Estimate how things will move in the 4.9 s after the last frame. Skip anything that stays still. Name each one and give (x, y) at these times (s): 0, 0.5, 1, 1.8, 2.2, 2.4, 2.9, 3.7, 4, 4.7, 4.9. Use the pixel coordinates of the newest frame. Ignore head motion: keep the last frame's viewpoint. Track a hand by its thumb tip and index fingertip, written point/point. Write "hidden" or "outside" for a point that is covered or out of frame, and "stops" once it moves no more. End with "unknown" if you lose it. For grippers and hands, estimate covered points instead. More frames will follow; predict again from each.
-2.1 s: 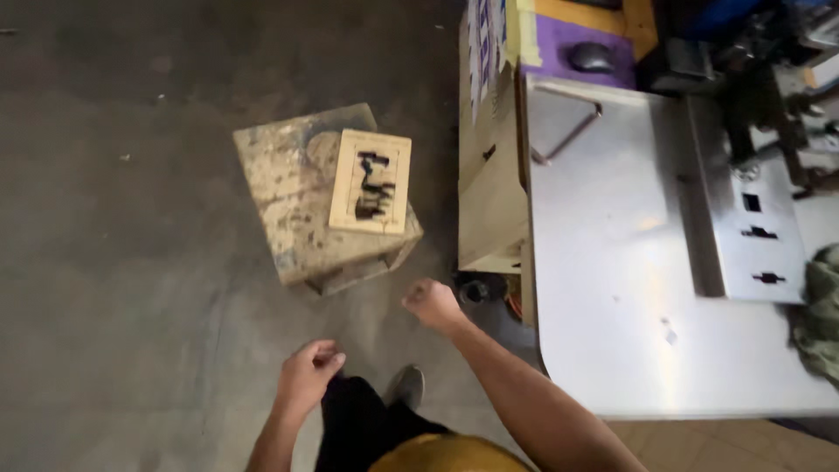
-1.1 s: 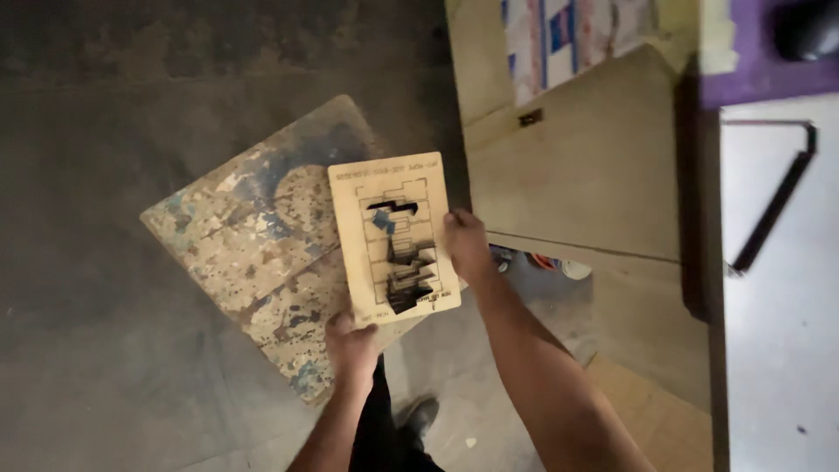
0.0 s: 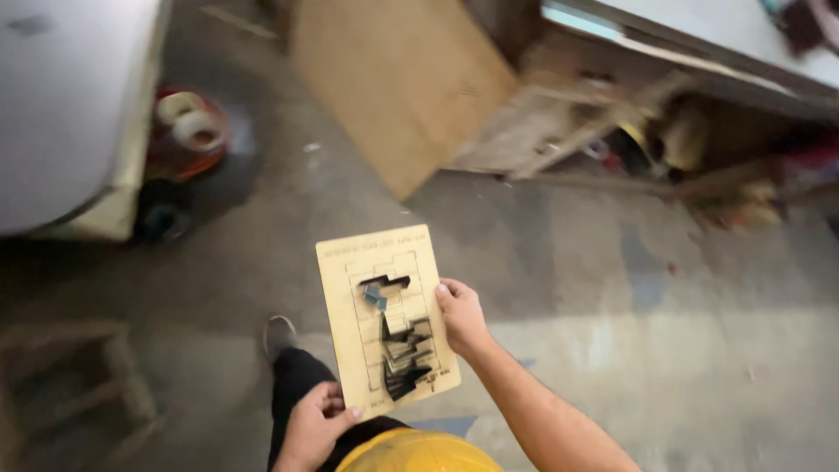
wooden die board: (388, 321) (455, 366) (542, 357) (581, 265) (606, 198) (617, 182) (621, 208) stops
bunch of bent black steel strips: (406, 357) (455, 411) (532, 403) (613, 303) (654, 223) (669, 198) (672, 205) (672, 205) (672, 205) (686, 200) (681, 193)
black zigzag steel strip: (384, 282) (478, 319) (577, 312) (587, 228) (596, 172) (600, 162) (601, 201) (602, 182) (526, 143) (520, 161) (520, 161)
small blue metal pieces: (375, 298) (459, 330) (555, 319) (579, 246) (599, 192) (608, 180) (630, 215) stops
left hand: (358, 407)/(353, 390) (369, 424)/(372, 401) (439, 389)/(445, 367) (554, 354)/(531, 336) (624, 298)/(610, 295) (654, 280)/(636, 272) (673, 298)/(648, 283) (609, 188)/(593, 183) (538, 155)/(522, 146) (675, 227)/(666, 219) (678, 205)/(673, 202)
right hand: (438, 282)/(427, 281) (523, 355)/(507, 341) (602, 357)/(591, 335) (632, 271)/(628, 252) (657, 177)/(641, 157) (662, 146)/(643, 128) (674, 165)/(659, 143) (725, 254)/(719, 245) (725, 250)/(721, 242) (706, 207)/(712, 191) (705, 210)/(710, 193)

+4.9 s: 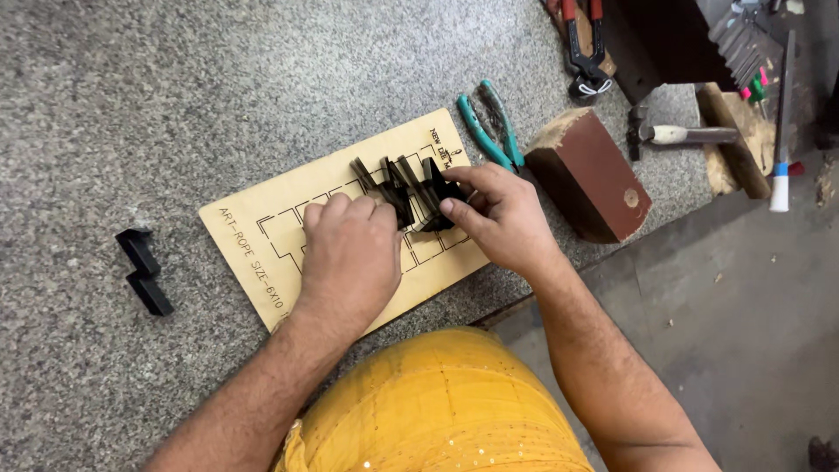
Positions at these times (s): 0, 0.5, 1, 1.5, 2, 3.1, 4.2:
bunch of bent black steel strips: (409, 193) (416, 189) (386, 176) (306, 11) (307, 25) stops
left hand: (393, 231)/(390, 223) (372, 247)/(386, 212) (210, 265)/(198, 234) (156, 264)/(144, 236) (251, 290)/(243, 265) (347, 318)/(332, 293) (183, 311)/(156, 286)
right hand: (447, 207)/(447, 174) (422, 215)/(454, 156) (398, 200)/(416, 151) (328, 45)/outside (357, 149)/(363, 118) (372, 300)/(347, 283) (259, 208)/(252, 203)

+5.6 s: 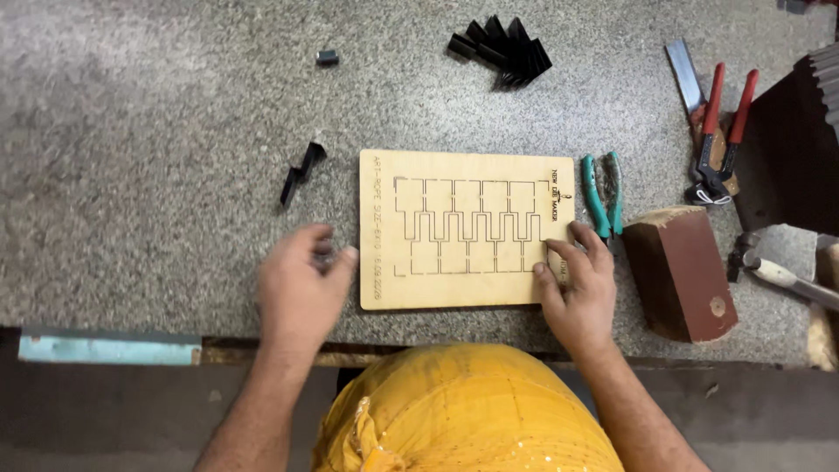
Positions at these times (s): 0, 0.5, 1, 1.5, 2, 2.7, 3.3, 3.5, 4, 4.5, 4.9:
wooden die board: (467, 231) (464, 236) (461, 229) (457, 225) (457, 229) (451, 222) stops
stepped blue-black steel strip: hidden hidden hidden hidden hidden (284, 174) (308, 212) (364, 221) (401, 222) (395, 195) (395, 207)
left hand: (348, 254)/(325, 230) (370, 279)/(349, 252) (362, 273)/(341, 253) (359, 261)/(345, 246) (299, 222)/(262, 210) (280, 191)/(266, 187) (302, 220)/(289, 231) (353, 238)/(342, 235) (368, 219)/(383, 206) (419, 238)/(393, 215) (384, 239)/(385, 229)
right hand: (541, 266)/(553, 242) (537, 280)/(548, 255) (534, 280)/(541, 257) (507, 222)/(520, 183) (501, 221)/(510, 185) (499, 219)/(508, 184) (497, 221)/(505, 185) stops

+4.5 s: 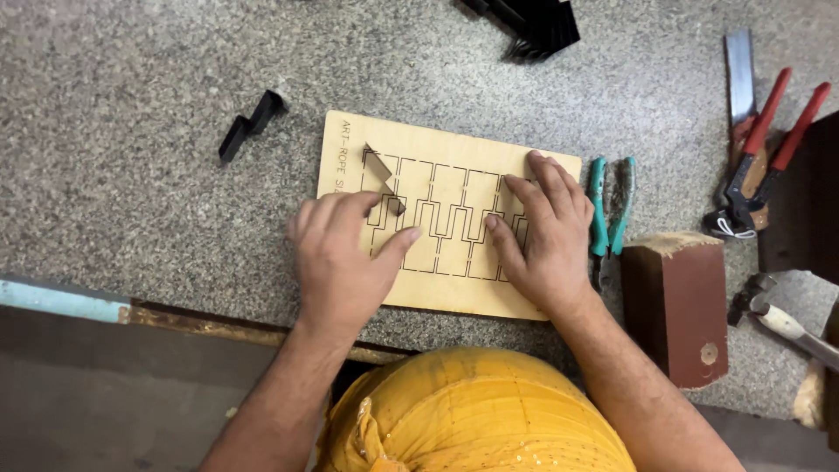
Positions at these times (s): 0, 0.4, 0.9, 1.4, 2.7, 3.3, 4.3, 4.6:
wooden die board: (444, 215) (444, 215) (444, 215) (444, 215) (444, 215) (444, 215) (447, 266) (439, 270)
stepped blue-black steel strip: (384, 180) (382, 193) (391, 197) (391, 201) (392, 200) (396, 203) (408, 234) (408, 234)
left hand: (406, 232)/(378, 202) (365, 228)/(368, 217) (366, 227)/(372, 221) (365, 229)/(371, 227) (362, 232)/(373, 227) (367, 237)/(373, 227) (347, 301)/(335, 278) (363, 339)/(347, 323)
right hand: (496, 223)/(513, 181) (494, 223)/(511, 182) (494, 223)/(511, 183) (495, 224)/(512, 184) (494, 225)/(511, 182) (501, 223)/(517, 182) (490, 272)/(537, 226) (489, 281)/(539, 239)

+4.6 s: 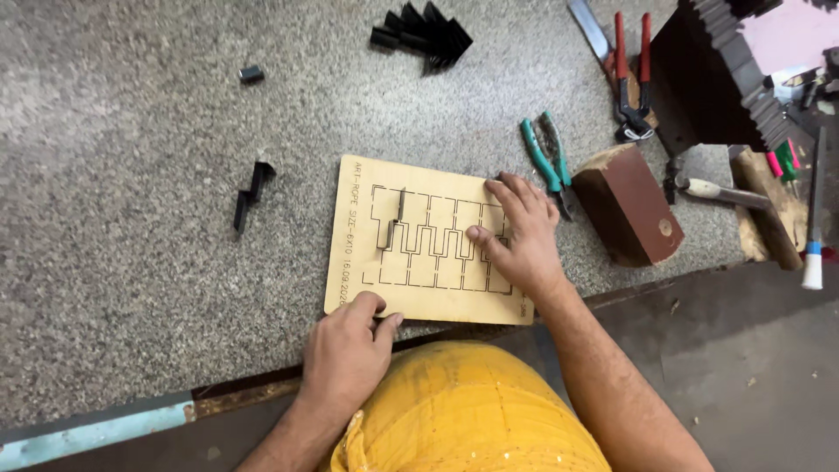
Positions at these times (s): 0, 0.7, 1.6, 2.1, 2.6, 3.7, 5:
wooden die board: (431, 241) (422, 228) (412, 207) stops
stepped blue-black steel strip: (395, 222) (395, 222) (395, 222) (426, 165) (426, 172) (414, 164) (414, 164)
black permanent marker: hidden hidden hidden hidden hidden outside (605, 168)
left hand: (397, 316)/(378, 311) (369, 240)/(351, 229) (407, 162)/(386, 140) (410, 145)/(401, 141) (429, 155)/(429, 130) unknown
right hand: (472, 231)/(493, 184) (498, 251)/(512, 207) (499, 192)/(498, 170) (458, 160)/(453, 147) (463, 166)/(463, 135) (819, 69)/(830, 56) (615, 162)/(604, 153)

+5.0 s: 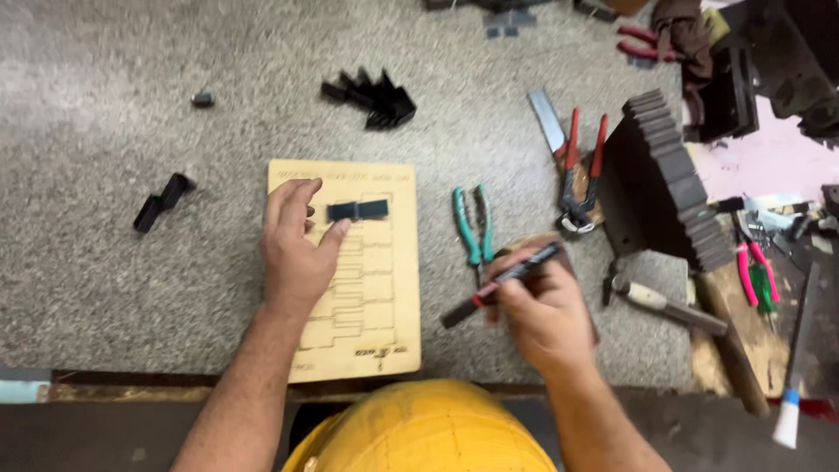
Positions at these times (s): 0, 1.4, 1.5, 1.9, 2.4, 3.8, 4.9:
stepped blue-black steel strip: (358, 210) (370, 214) stops
black permanent marker: (502, 283) (430, 193) (429, 188) (465, 186) (468, 198) (453, 201) (432, 193)
black marker cap: (458, 313) hidden hidden hidden hidden (351, 117) (351, 117)
left hand: (342, 236)/(320, 196) (347, 230)/(334, 191) (351, 225)/(339, 189) (354, 212)/(341, 191) (357, 211)/(356, 189) stops
right hand: (510, 281)/(507, 267) (425, 199)/(430, 193) (422, 190)/(427, 187) (469, 179)/(460, 187) (471, 192)/(464, 198) (453, 195)/(448, 201) (414, 198)/(419, 191)

